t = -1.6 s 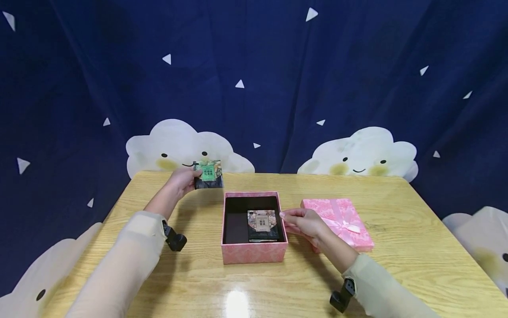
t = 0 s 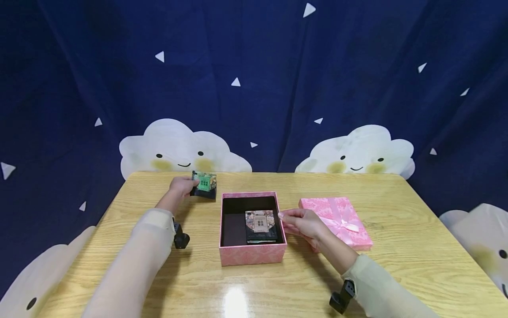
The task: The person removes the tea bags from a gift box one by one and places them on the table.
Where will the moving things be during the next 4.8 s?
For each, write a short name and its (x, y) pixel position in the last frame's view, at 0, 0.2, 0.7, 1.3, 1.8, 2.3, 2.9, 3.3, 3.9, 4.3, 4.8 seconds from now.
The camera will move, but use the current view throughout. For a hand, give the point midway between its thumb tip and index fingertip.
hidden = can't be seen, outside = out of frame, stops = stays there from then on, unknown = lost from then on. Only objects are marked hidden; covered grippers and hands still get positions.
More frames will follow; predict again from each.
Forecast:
green and black tea bag: (204, 185) (205, 187) (210, 192) (211, 195) (208, 200) stops
left hand: (198, 179) (200, 181) (204, 186) (203, 189) (202, 180) (208, 179) (222, 178) (227, 177) (237, 180) (249, 191) (253, 203)

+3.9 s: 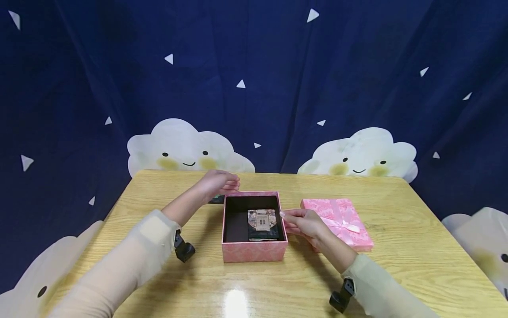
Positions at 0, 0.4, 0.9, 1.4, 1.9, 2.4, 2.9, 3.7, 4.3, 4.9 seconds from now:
left hand: (241, 179) (252, 190) (256, 202) (257, 208) (254, 209) (254, 207) (262, 202) (276, 214) (270, 215) (264, 211)

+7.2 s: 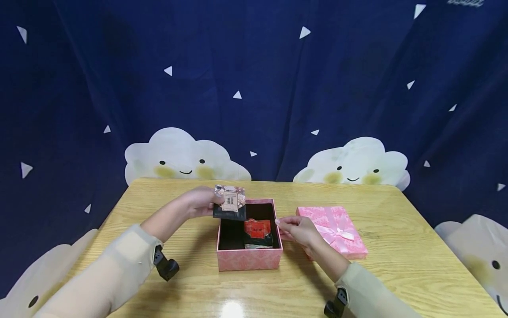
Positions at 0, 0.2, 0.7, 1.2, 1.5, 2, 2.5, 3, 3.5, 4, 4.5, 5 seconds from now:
pale pink and black tea bag: (229, 202) (226, 201) (214, 193) (202, 187) (199, 186) (192, 186) (187, 187) (184, 191) (186, 193) (189, 194) (189, 195) (185, 198)
left hand: (229, 201) (225, 199) (210, 194) (199, 188) (193, 187) (187, 187) (180, 190) (177, 195) (178, 195) (178, 200) (174, 199) (172, 192)

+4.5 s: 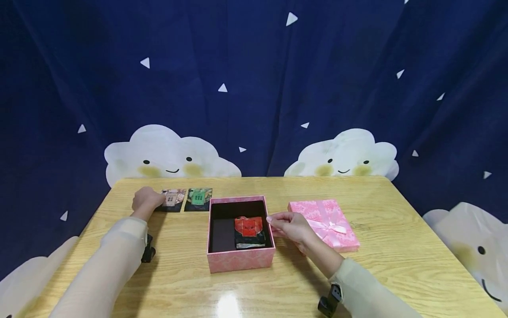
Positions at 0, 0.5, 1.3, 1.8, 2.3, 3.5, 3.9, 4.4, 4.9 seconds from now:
left hand: (160, 201) (157, 193) (175, 186) (186, 186) (194, 185) (220, 184) (231, 189) (239, 201) (237, 210)

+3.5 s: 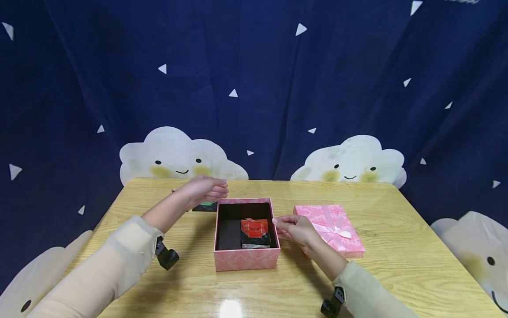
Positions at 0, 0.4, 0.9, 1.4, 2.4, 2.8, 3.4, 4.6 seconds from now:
red and black tea bag: (255, 232) (255, 232) (255, 232) (255, 232) (255, 229) (260, 225) (261, 227) (253, 222)
left hand: (228, 184) (238, 190) (245, 202) (244, 210) (247, 214) (256, 210) (262, 214) (250, 214)

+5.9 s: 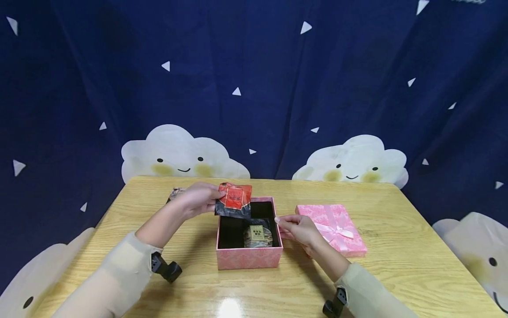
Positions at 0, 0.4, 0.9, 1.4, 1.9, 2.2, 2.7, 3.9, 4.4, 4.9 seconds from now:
red and black tea bag: (233, 201) (223, 195) (211, 191) (202, 190) (197, 199) (198, 210) (200, 221) stops
left hand: (229, 195) (219, 189) (206, 184) (197, 185) (194, 194) (195, 206) (198, 216) (198, 222) (197, 221) (196, 209)

